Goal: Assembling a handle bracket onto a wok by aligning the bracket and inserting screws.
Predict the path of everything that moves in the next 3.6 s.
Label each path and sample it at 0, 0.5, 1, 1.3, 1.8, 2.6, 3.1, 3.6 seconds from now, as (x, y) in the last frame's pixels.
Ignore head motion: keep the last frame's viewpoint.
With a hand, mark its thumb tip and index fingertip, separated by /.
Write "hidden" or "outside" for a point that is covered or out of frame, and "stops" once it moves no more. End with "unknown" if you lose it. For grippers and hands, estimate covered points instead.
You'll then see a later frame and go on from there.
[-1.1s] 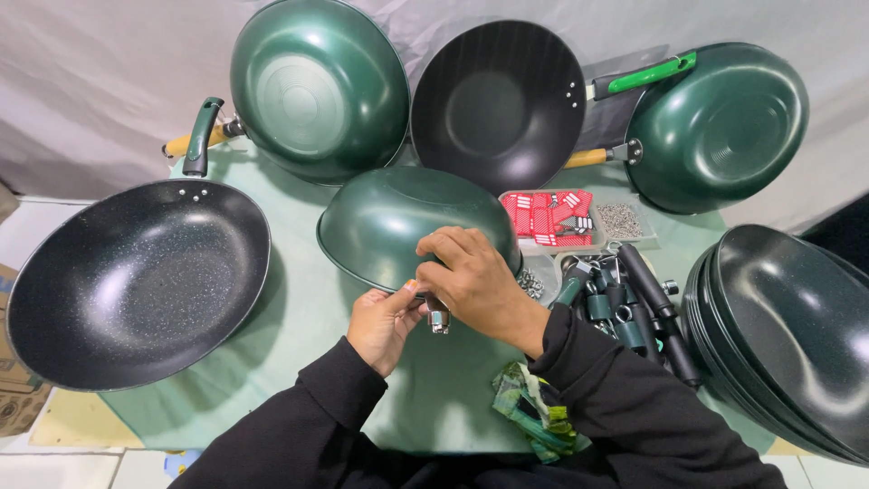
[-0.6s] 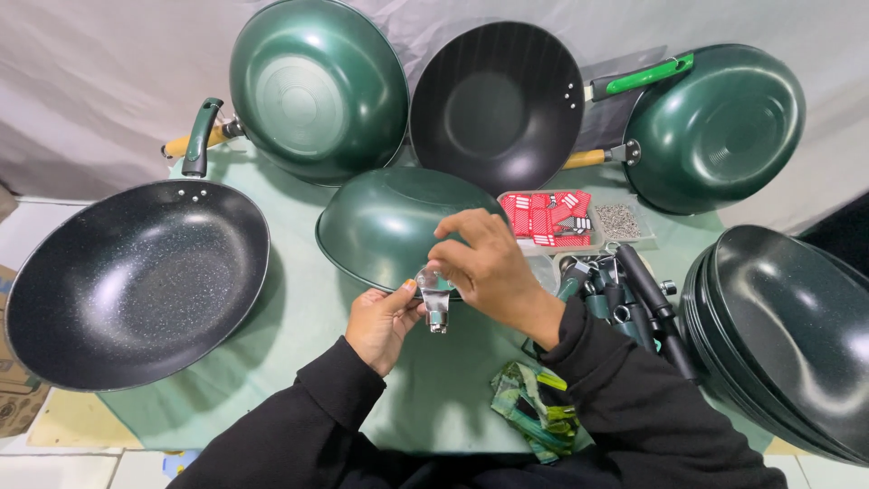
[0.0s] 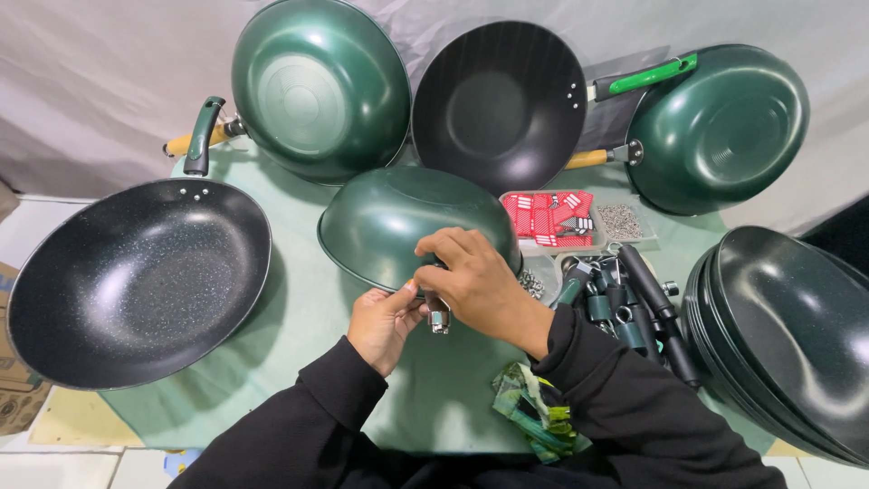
chrome handle bracket: (437, 310) (438, 310) (436, 309) (437, 297) (437, 308) (435, 309) (437, 296) (437, 290)
left hand: (418, 285)/(419, 287) (418, 286)/(419, 292) (416, 286)/(415, 291) (419, 282)/(416, 289) (415, 285)/(413, 291) (413, 286)/(409, 291) (417, 283)/(411, 290) (413, 276)/(396, 299)
right hand: (416, 277)/(421, 278) (410, 280)/(430, 277) (415, 278)/(434, 274) (433, 258)/(435, 254) (416, 274)/(423, 276) (411, 278)/(431, 275) (441, 254)/(454, 256) (487, 300)/(454, 225)

